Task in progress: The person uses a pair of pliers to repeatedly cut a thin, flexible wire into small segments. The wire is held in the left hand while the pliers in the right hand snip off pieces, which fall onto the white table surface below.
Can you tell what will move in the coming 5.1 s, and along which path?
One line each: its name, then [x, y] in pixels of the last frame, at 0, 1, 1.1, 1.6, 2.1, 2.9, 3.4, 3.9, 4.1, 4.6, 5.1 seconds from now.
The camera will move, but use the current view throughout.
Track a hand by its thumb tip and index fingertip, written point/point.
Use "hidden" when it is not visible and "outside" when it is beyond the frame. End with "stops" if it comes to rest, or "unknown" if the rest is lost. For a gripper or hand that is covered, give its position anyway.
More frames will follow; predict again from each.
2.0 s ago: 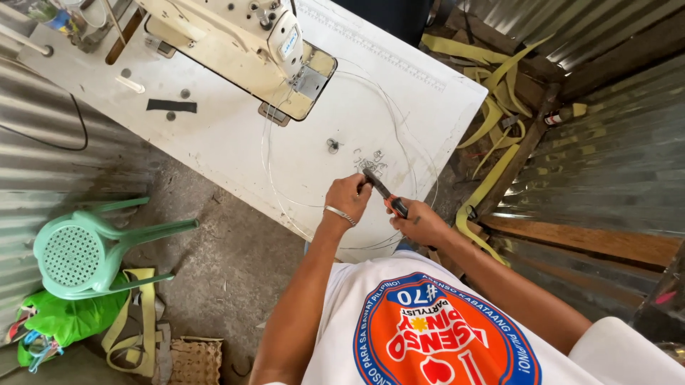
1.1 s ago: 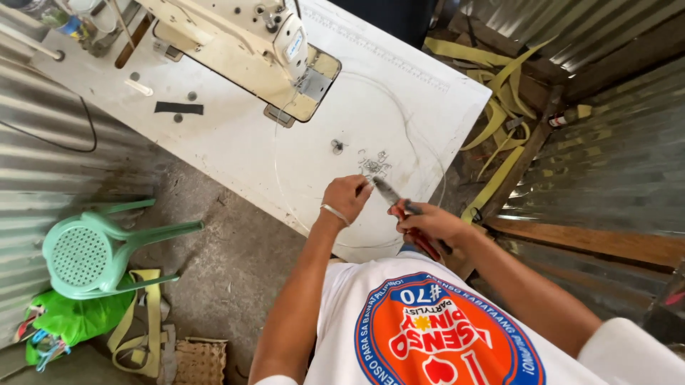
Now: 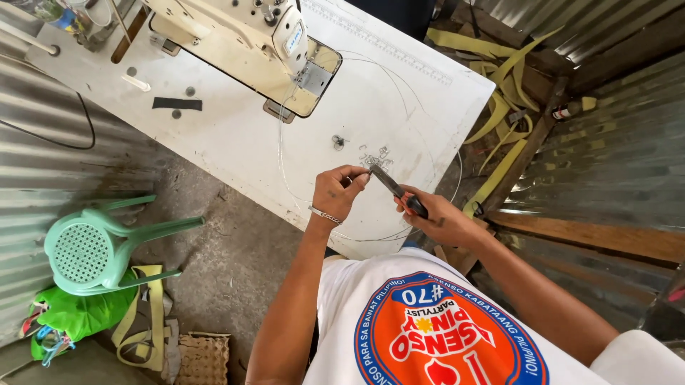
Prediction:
pliers with red and black handles: [401, 195] [400, 206] [399, 199] [407, 192] [407, 194] [414, 210] [398, 203] [396, 202] stops
coil of thin wire: [362, 152] [370, 141] [367, 144] [373, 150] [369, 153] [360, 157] [353, 157] [350, 159] [349, 160] [346, 165] [338, 166]
left hand: [367, 177]/[370, 174] [361, 176]/[367, 168] [357, 178]/[364, 160] [370, 174]/[381, 160] [372, 178]/[380, 162] [382, 198]/[381, 194] [378, 189]/[373, 190] [372, 189]/[368, 188] [371, 190]/[367, 189] [371, 187]/[369, 191] [366, 183]/[365, 187]
right hand: [408, 213]/[394, 185] [406, 224]/[381, 216] [401, 218]/[383, 208] [416, 216]/[401, 177] [416, 211]/[401, 176] [411, 237]/[404, 202] [403, 226]/[397, 223] [398, 222]/[394, 221] [396, 223]/[392, 223] [394, 214]/[393, 213] [402, 222]/[392, 198]

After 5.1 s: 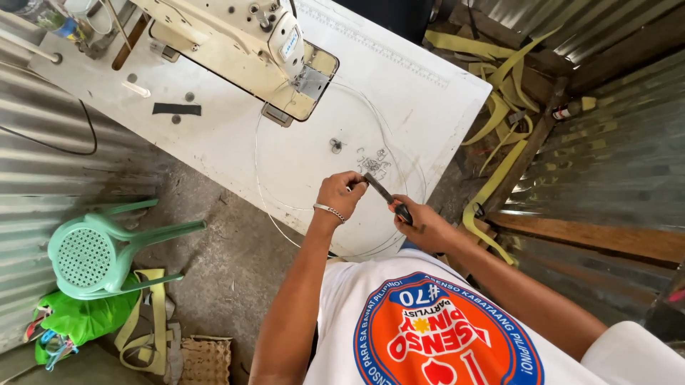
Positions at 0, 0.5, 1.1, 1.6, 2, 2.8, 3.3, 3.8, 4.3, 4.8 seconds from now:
pliers with red and black handles: [392, 201] [400, 201] [399, 194] [400, 194] [411, 208] [410, 198] [410, 198] [415, 225] [415, 209] [411, 207]
coil of thin wire: [336, 169] [352, 172] [331, 170] [332, 171] [338, 168] [337, 155] [334, 158] [328, 159] [323, 159] [304, 151]
left hand: [364, 185]/[364, 189] [365, 196]/[362, 200] [359, 181]/[362, 174] [364, 181]/[367, 173] [368, 180]/[375, 170] [372, 181]/[383, 164] [376, 186]/[384, 164] [372, 203]/[374, 195] [388, 197]/[387, 190] [386, 194]/[385, 189]
right hand: [400, 224]/[390, 200] [404, 219]/[396, 207] [404, 216]/[392, 191] [409, 212]/[394, 185] [407, 228]/[404, 224] [417, 222]/[401, 185] [419, 217]/[402, 188] [429, 243]/[406, 241] [413, 232]/[406, 200] [413, 228]/[407, 197]

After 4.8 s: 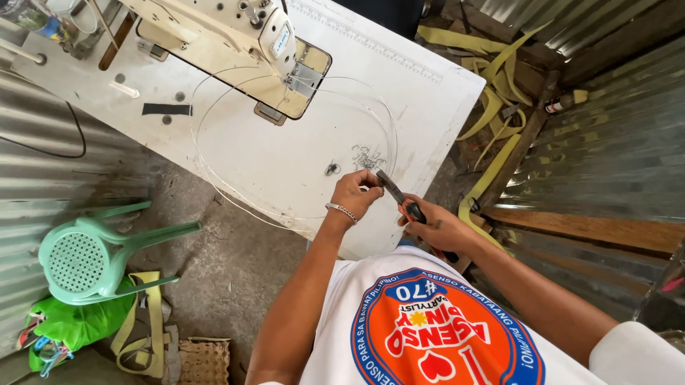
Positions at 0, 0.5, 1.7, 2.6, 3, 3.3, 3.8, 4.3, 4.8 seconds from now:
pliers with red and black handles: [407, 204] [401, 198] [406, 191] [401, 199] [400, 197] [411, 215] [410, 200] [409, 199] [415, 222]
coil of thin wire: [298, 150] [294, 147] [308, 159] [308, 156] [305, 158] [312, 156] [327, 151] [322, 155] [341, 144]
left hand: [381, 191]/[380, 186] [382, 187]/[382, 184] [365, 199]/[361, 201] [362, 185]/[368, 178] [365, 183]/[365, 162] [372, 188]/[379, 176] [373, 181]/[382, 165] [374, 183]/[381, 166] [373, 199]/[374, 190]
right hand: [409, 225]/[402, 194] [403, 218]/[402, 214] [409, 215]/[405, 200] [413, 219]/[393, 188] [410, 215]/[395, 191] [419, 236]/[403, 236] [415, 223]/[399, 187] [420, 220]/[403, 185] [426, 240]/[412, 242]

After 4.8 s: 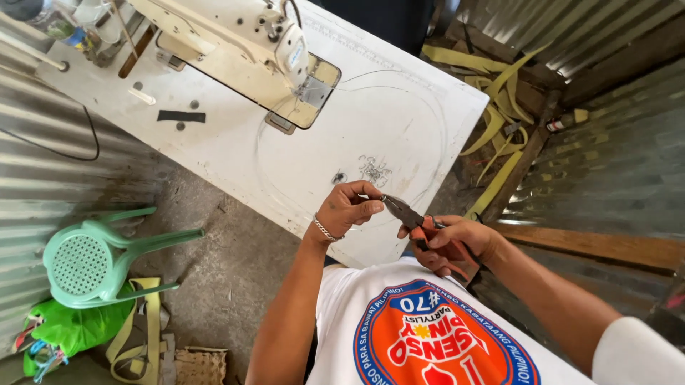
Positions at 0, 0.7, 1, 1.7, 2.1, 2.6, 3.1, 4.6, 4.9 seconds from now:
pliers with red and black handles: [423, 228] [419, 213] [415, 210] [420, 212] [434, 226] [423, 214] [418, 219] [426, 194] [407, 184]
coil of thin wire: [351, 152] [283, 156] [281, 151] [299, 152] [328, 155] [331, 156] [336, 162] [336, 161] [340, 166]
left hand: [381, 206]/[382, 197] [395, 200]/[392, 195] [395, 203]/[393, 199] [391, 196]/[392, 192] [402, 193]/[396, 202] [397, 201]/[385, 206] [388, 214]/[379, 219] [378, 220]/[370, 225] [377, 235]/[373, 224]
right hand: [433, 245]/[419, 247] [419, 233]/[413, 203] [416, 232]/[414, 232] [426, 235]/[416, 221] [430, 240]/[423, 231] [427, 235]/[423, 227] [426, 237]/[429, 219] [435, 218]/[437, 202] [420, 211]/[417, 185]

